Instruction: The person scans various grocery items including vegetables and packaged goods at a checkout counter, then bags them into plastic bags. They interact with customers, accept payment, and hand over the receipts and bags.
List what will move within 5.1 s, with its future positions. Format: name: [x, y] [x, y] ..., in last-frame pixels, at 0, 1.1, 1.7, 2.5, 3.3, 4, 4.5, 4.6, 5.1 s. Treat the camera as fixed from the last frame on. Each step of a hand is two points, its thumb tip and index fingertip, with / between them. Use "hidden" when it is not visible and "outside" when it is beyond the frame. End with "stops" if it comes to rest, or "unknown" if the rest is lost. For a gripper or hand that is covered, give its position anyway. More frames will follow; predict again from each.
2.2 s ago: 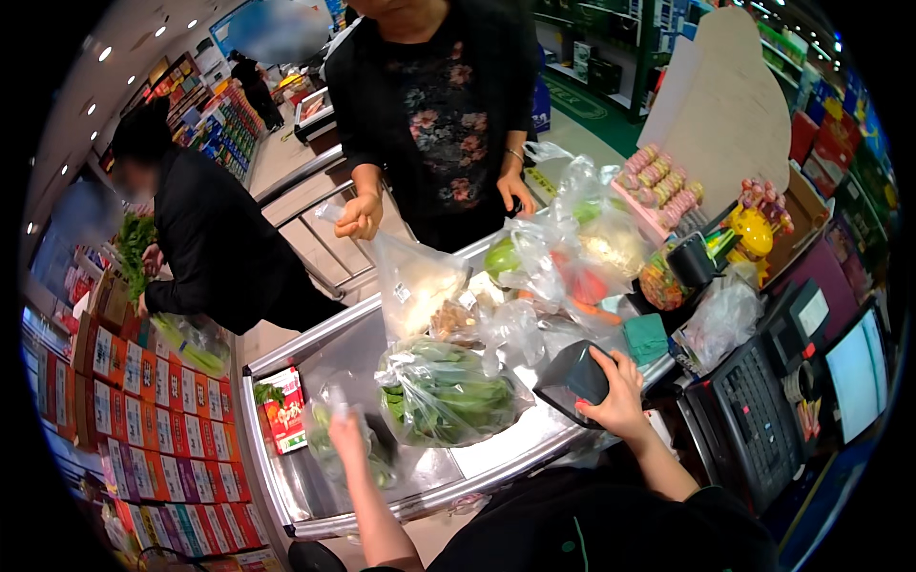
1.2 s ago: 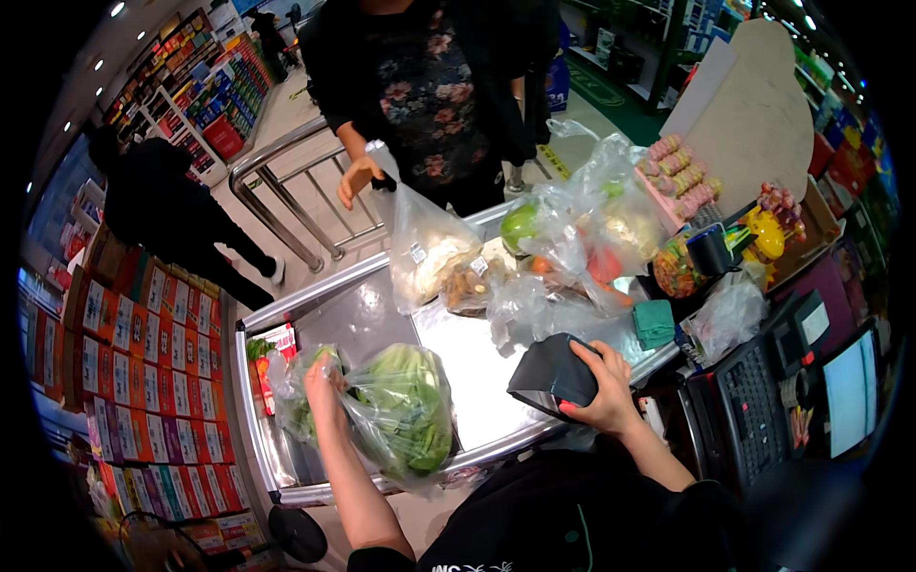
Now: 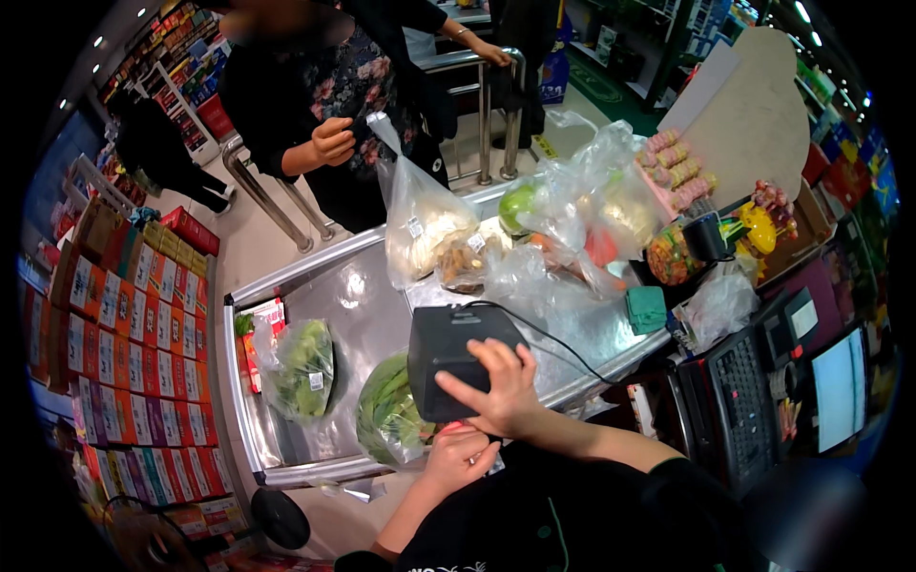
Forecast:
black barcode scanner: [461, 357] [478, 328] [557, 342] [535, 347] [524, 348] [524, 320] [537, 322] stops
large bag of leafy greens: [394, 412] [402, 386] [339, 386] stops
bag of brown ginger: [467, 262] [467, 262] [463, 267] [488, 399] [492, 397] [470, 382] [443, 362] [443, 360] [488, 377]
left hand: [497, 446]/[477, 456] [349, 371]/[352, 390] [482, 303]/[490, 281] [503, 415]/[502, 412] [487, 419]/[491, 412] [441, 380]/[440, 366] [432, 375]/[419, 362] [442, 362]/[430, 357] [462, 382]/[484, 374]
right hand: [459, 411]/[446, 373] [483, 364]/[494, 304] [557, 371]/[587, 323] [529, 380]/[534, 336] [510, 374]/[509, 335] [515, 348]/[526, 297] [460, 400]/[460, 380] [454, 394]/[457, 379] [508, 395]/[510, 395]

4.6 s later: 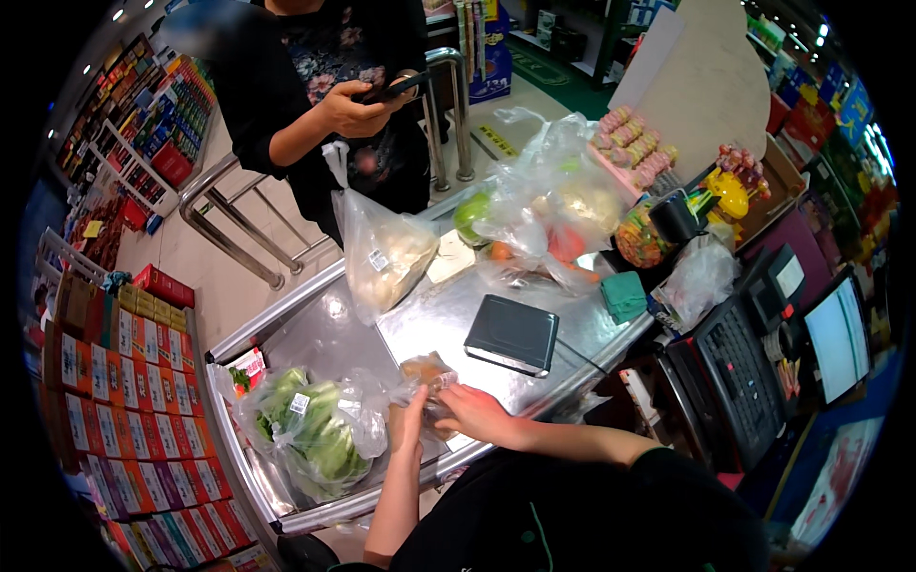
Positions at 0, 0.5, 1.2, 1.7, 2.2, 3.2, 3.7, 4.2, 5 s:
black barcode scanner: [511, 335] [511, 335] [511, 335] [511, 335] [511, 335] [512, 315] [483, 311] [577, 336] [620, 347]
bag of brown ginger: [425, 386] [476, 396] [480, 413] [490, 398] [430, 395] [326, 342] [326, 342] hidden hidden
knotted bag of white noodles: [386, 256] [386, 256] [386, 256] [386, 256] [386, 256] [407, 261] [431, 324] [371, 334] [363, 349]
bag of carrots: [544, 266] [544, 266] [544, 266] [544, 266] [544, 266] [544, 266] [544, 266] [544, 266] [537, 322]
left hand: [424, 389]/[412, 385] [448, 406]/[469, 392] [468, 401]/[464, 391] [479, 391]/[495, 379] [371, 392]/[376, 384] [393, 301]/[405, 305] [414, 348]/[427, 339] [346, 322]/[313, 314] [498, 290]/[510, 300]
right hand: [443, 418]/[442, 403] [496, 410]/[499, 409] [494, 416]/[496, 412] [517, 391]/[517, 391] [508, 415]/[506, 409] [509, 338]/[527, 283] [472, 342]/[490, 287] [571, 364]/[597, 314] [613, 370]/[646, 327]

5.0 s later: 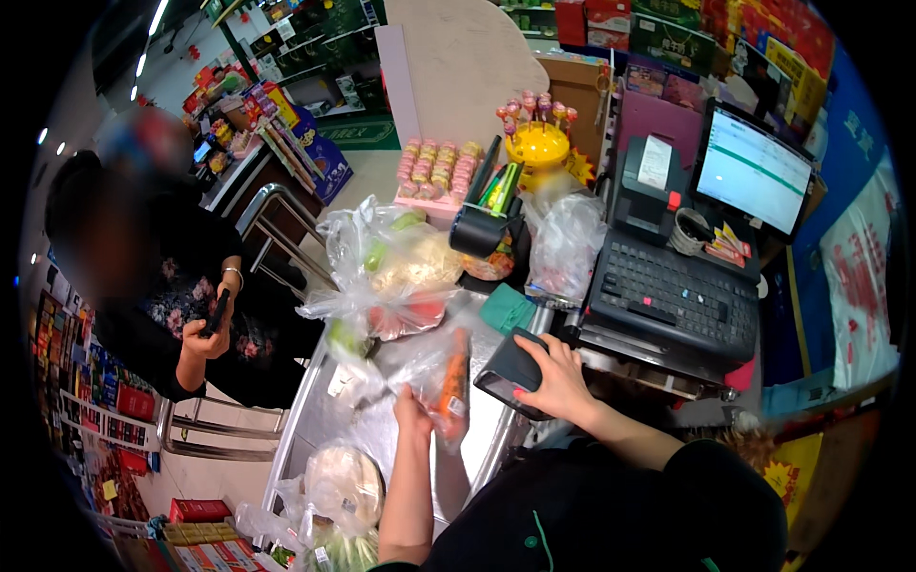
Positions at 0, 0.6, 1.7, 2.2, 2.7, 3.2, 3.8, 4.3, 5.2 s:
black barcode scanner: [514, 372] [485, 399] [502, 368] [499, 365] [489, 384] [368, 378] [361, 353] [446, 355] [404, 375]
bag of carrots: [449, 386] [460, 438] [371, 425] [338, 417] stops
bag with round green vegetable: [346, 337] [346, 337] [337, 330] [390, 395] [397, 408] [393, 412] [401, 402] [415, 428] [439, 447]
bag of tomatoes: [406, 313] [406, 313] [406, 313] [410, 323] [343, 371] stops
left hand: [404, 381]/[419, 382] [422, 434]/[433, 425] [352, 335]/[342, 332] [368, 409]/[377, 394] [405, 445]/[398, 438] [422, 431]/[422, 413] [391, 424]/[385, 416] [376, 412]/[382, 411] [389, 425]/[400, 422]
right hand: [520, 396]/[523, 341] [485, 428]/[461, 394] [510, 399]/[497, 352] [508, 397]/[496, 348] [501, 405]/[489, 354] [395, 406]/[357, 367] [394, 384]/[361, 340] [461, 382]/[443, 336] [426, 403]/[401, 367]

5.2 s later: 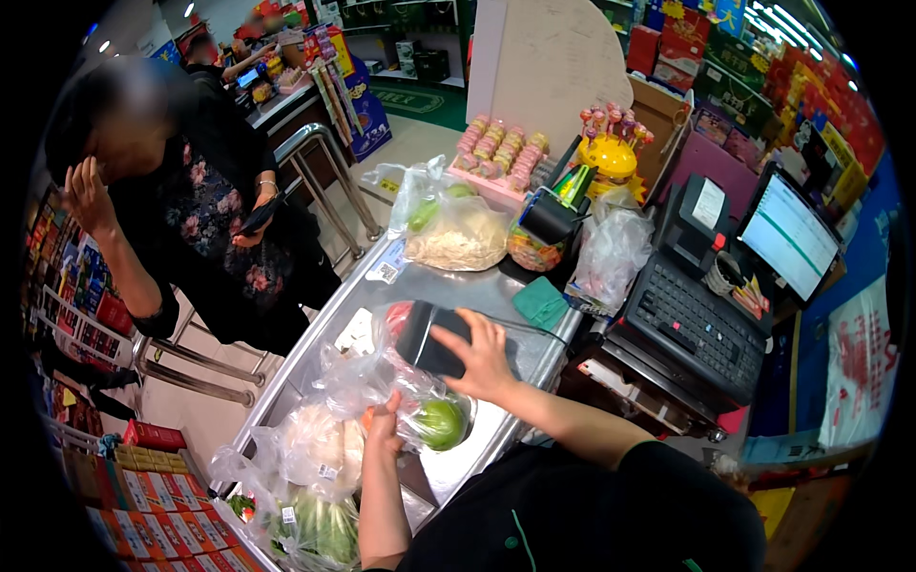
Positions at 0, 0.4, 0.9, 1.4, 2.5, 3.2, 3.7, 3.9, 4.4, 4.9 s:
black barcode scanner: [437, 340] [513, 347] [548, 339] [552, 339] [531, 338] [556, 339] [485, 317] [504, 304] [484, 370] [512, 342]
bag with round green vegetable: [438, 423] [353, 417] [372, 417] [372, 417] [372, 417] [372, 417] [372, 417] [372, 417] [372, 417] hidden
bag of pale yellow flatbread: [458, 236] [458, 236] [469, 235] [453, 269] [414, 396] [454, 389] [454, 389] [454, 389] [454, 389] hidden
bag of long green gourds: [435, 206] [435, 206] [435, 206] [435, 206] [435, 206] [421, 289] [494, 375] [457, 346] [424, 302] [491, 308]
left hand: [394, 390]/[404, 389] [284, 404]/[286, 407] [443, 240]/[418, 223] [405, 296]/[413, 299] [328, 394]/[317, 390] [399, 284]/[401, 286] [444, 355]/[456, 352] [402, 334]/[416, 335] [399, 338]/[400, 340] [509, 363]/[493, 332]
right hand: [450, 375]/[440, 331] [527, 377]/[525, 329] [556, 376]/[551, 331] [561, 380]/[559, 330] [540, 365]/[533, 317] [563, 368]/[558, 322] [491, 352]/[483, 308] [511, 339]/[511, 291] [509, 388]/[472, 370] [541, 363]/[534, 353]

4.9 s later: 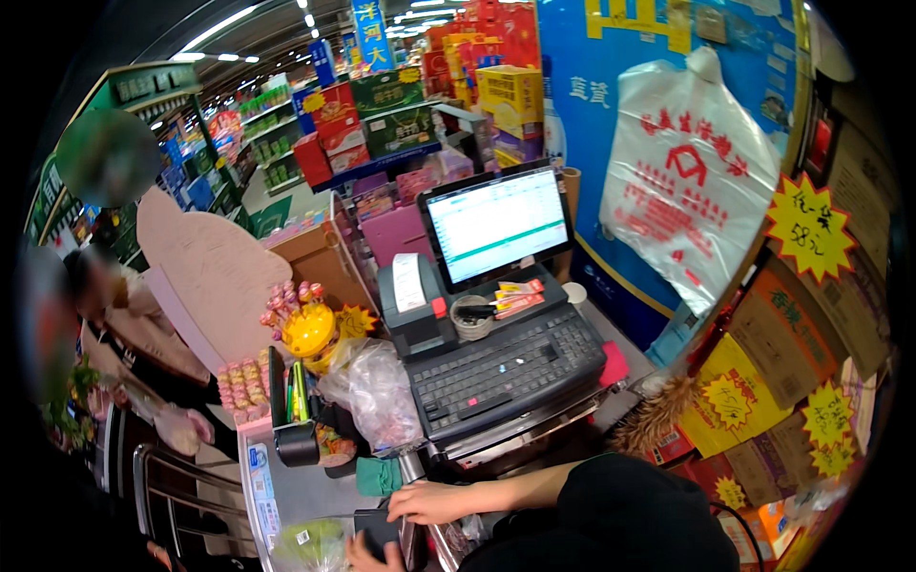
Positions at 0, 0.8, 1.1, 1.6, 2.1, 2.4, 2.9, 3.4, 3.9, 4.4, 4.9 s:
left hand: [392, 546]/[360, 538] [405, 531]/[366, 524] [404, 528]/[367, 520] [404, 530]/[367, 522] [404, 529]/[369, 523] [403, 528]/[368, 524] [403, 529]/[368, 524] [403, 528]/[368, 524] [403, 529]/[369, 523] [401, 542]/[370, 533] outside
right hand: [412, 524]/[401, 523] [609, 376]/[607, 364] [559, 377]/[567, 374] [520, 399]/[526, 386] [586, 372]/[593, 359] [574, 377]/[581, 365] [562, 351]/[570, 340] [565, 368]/[574, 355] [604, 356]/[619, 336] [597, 400]/[601, 392] [492, 528]/[492, 521]

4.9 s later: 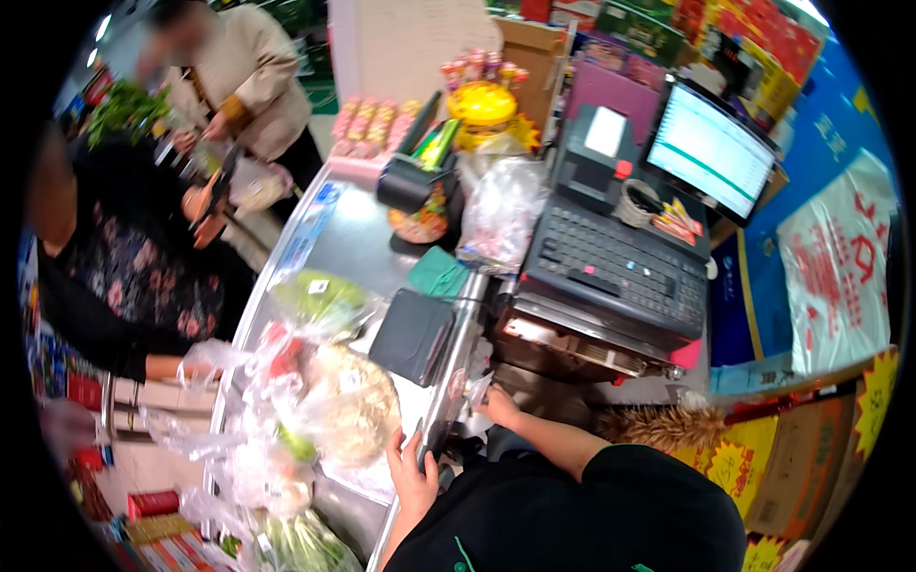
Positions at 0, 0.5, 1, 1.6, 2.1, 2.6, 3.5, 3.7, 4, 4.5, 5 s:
plastic shopping bag with red print: [478, 386] [480, 409] [479, 412] [394, 479] [326, 491] [350, 485] [323, 447] [347, 470] [411, 364] [496, 422] [394, 514]
left hand: [427, 456]/[417, 436] [428, 483]/[420, 469] [449, 476]/[437, 461] [353, 486]/[354, 475] [325, 511]/[298, 515] [329, 522]/[334, 528] [348, 515]/[337, 513] [317, 530]/[314, 534] [359, 455]/[354, 453] [463, 468]/[466, 473] [336, 539]/[337, 531]
right hand: [479, 401]/[483, 395] [491, 402]/[499, 398] [457, 459]/[465, 458] [327, 468]/[302, 450] [311, 478]/[319, 468] [336, 450]/[343, 436] [353, 387]/[333, 391] [433, 429]/[423, 431] [505, 287]/[477, 288] [504, 357]/[489, 355] [364, 478]/[360, 473]

